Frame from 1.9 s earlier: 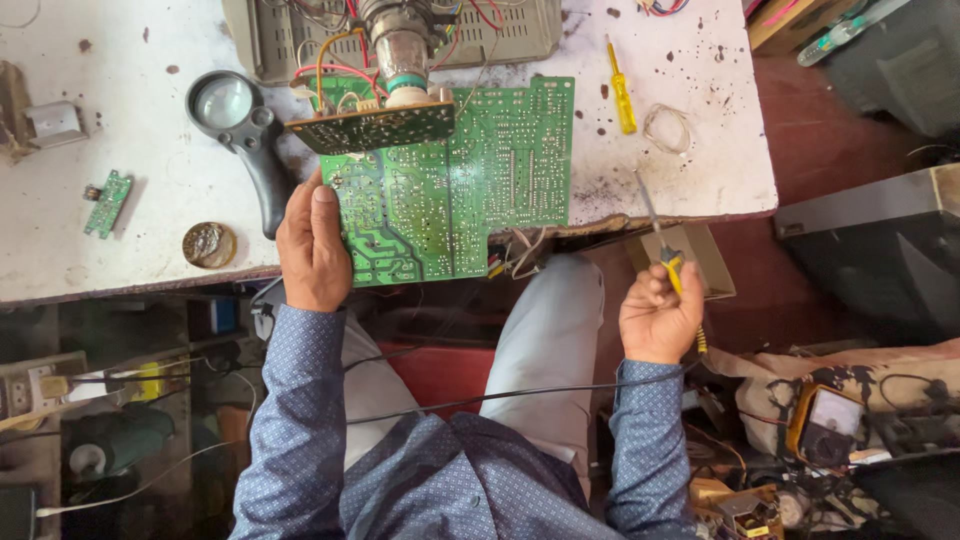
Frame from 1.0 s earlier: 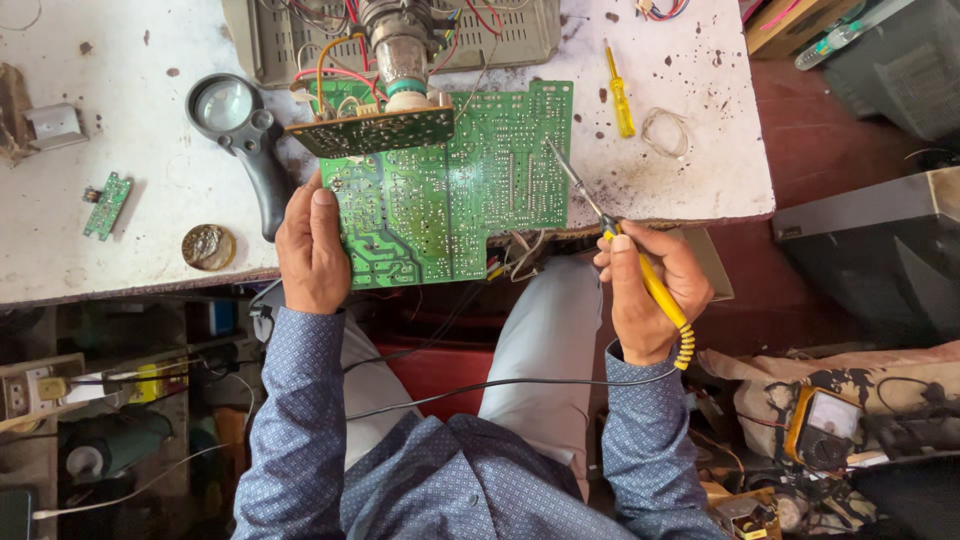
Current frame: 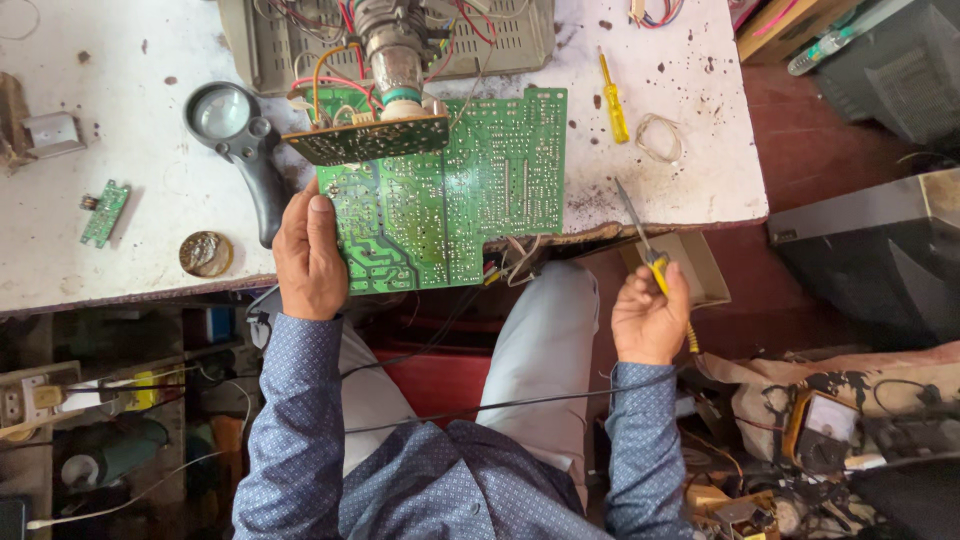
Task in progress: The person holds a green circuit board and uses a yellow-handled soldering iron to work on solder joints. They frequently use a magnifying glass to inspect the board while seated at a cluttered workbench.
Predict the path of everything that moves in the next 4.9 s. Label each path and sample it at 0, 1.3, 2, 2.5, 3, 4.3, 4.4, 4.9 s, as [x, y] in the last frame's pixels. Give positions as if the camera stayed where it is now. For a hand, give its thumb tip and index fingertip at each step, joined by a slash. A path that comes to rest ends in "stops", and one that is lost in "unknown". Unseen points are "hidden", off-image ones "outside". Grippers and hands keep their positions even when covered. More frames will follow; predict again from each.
yellow-handled soldering iron: [657, 264] [623, 230] [621, 224] [624, 219] [607, 211] [613, 210] [615, 211] [666, 237]
right hand: [680, 265]/[667, 266] [644, 227]/[640, 231] [641, 220]/[634, 224] [645, 215]/[638, 218] [617, 215]/[621, 205] [630, 206]/[626, 204] [632, 207]/[627, 206] [692, 237]/[679, 243]

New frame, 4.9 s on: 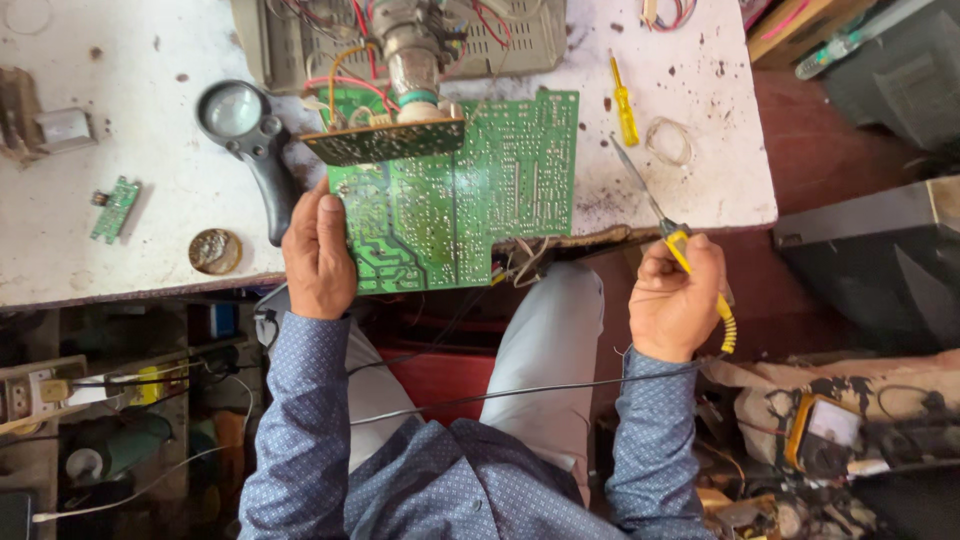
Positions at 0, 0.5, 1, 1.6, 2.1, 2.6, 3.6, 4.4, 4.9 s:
yellow-handled soldering iron: [677, 241] [682, 269] [703, 286] [656, 276] [587, 192] [593, 204] [587, 199] [568, 265] [298, 266]
left hand: [329, 198]/[338, 170] [333, 194]/[342, 165] [336, 198]/[342, 175] [337, 198]/[340, 169] [333, 200]/[331, 167] [329, 198]/[330, 168] [330, 200]/[333, 169] [349, 187]/[344, 159] [379, 184]/[359, 148]
right hand: [703, 242]/[689, 248] [703, 275]/[690, 272] [740, 291]/[715, 275] [683, 266]/[668, 286] [601, 190]/[596, 199] [597, 204]/[602, 192] [577, 213]/[570, 205] [585, 250]/[581, 249] [267, 260]/[275, 250]

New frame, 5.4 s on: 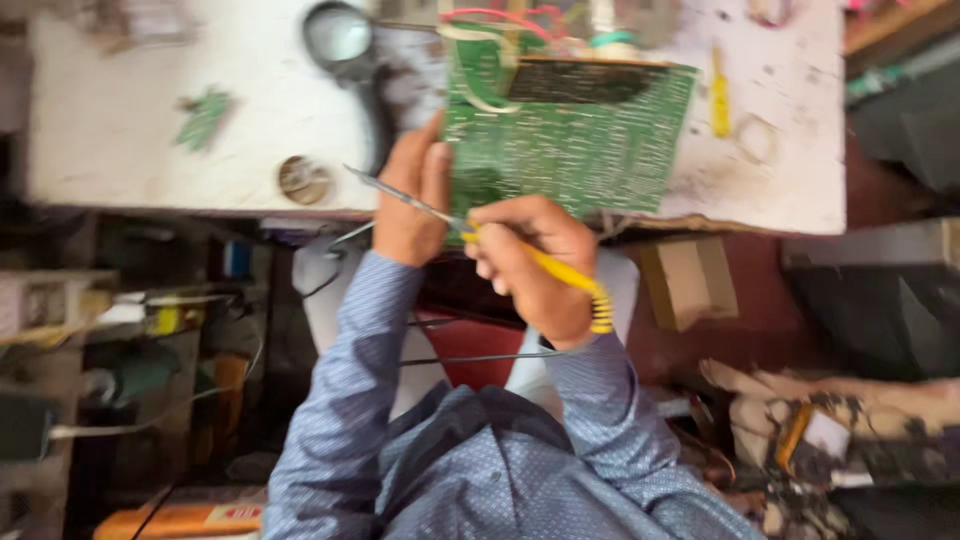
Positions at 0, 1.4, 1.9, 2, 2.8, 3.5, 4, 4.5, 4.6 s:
yellow-handled soldering iron: [477, 235] [779, 247] [778, 240] [778, 239] [816, 220] [771, 254] [766, 242] [727, 224] [724, 220]
black magnifying glass: [357, 77] [357, 77] [357, 77] [357, 77] [382, 66] [349, 134] [593, 178] [613, 190] [612, 190]
left hand: [439, 149]/[439, 115] [438, 134]/[441, 100] [442, 133]/[445, 99] [442, 133]/[445, 99] [408, 92]/[379, 76] [388, 185]/[361, 154] [596, 221]/[558, 192] [609, 229]/[579, 195] [610, 230]/[579, 194]
right hand: [501, 231]/[491, 219] [785, 242]/[789, 237] [781, 239]/[787, 231] [780, 238]/[787, 230] [843, 289]/[813, 285] [801, 252]/[781, 258] [801, 239]/[781, 245] [751, 218]/[738, 224] [750, 215]/[736, 221]

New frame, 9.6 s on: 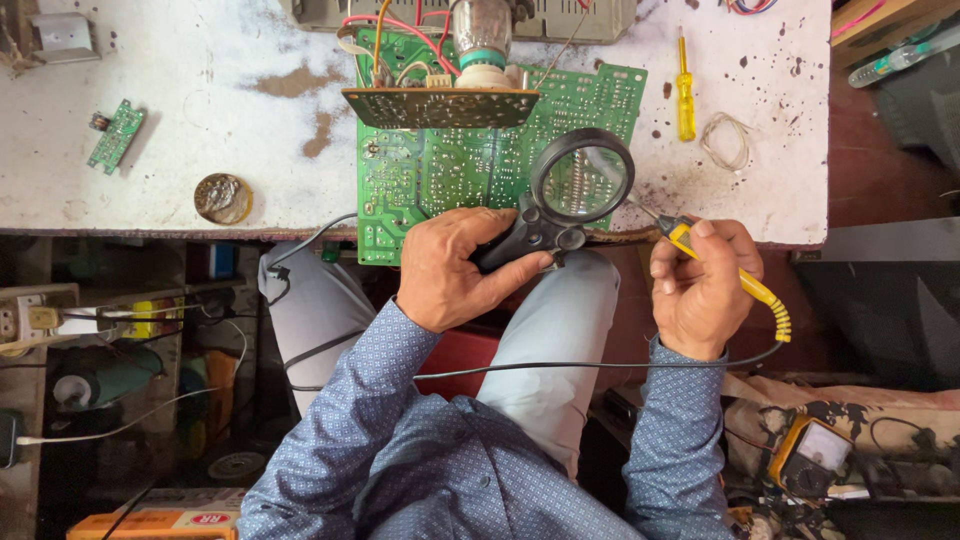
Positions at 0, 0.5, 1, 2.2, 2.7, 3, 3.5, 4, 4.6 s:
yellow-handled soldering iron: [679, 234] [688, 265] [673, 298] [612, 323] [601, 322] stops
black magnifying glass: [552, 218] [546, 244] [544, 265] stops
left hand: [546, 263]/[511, 222] [538, 292]/[507, 254] [535, 313]/[510, 276] stops
right hand: [709, 229]/[696, 239] [716, 261]/[705, 269] [697, 293]/[685, 294] [610, 319]/[621, 304] [596, 322]/[605, 303] [601, 320]/[611, 304] [595, 319]/[603, 301] stops

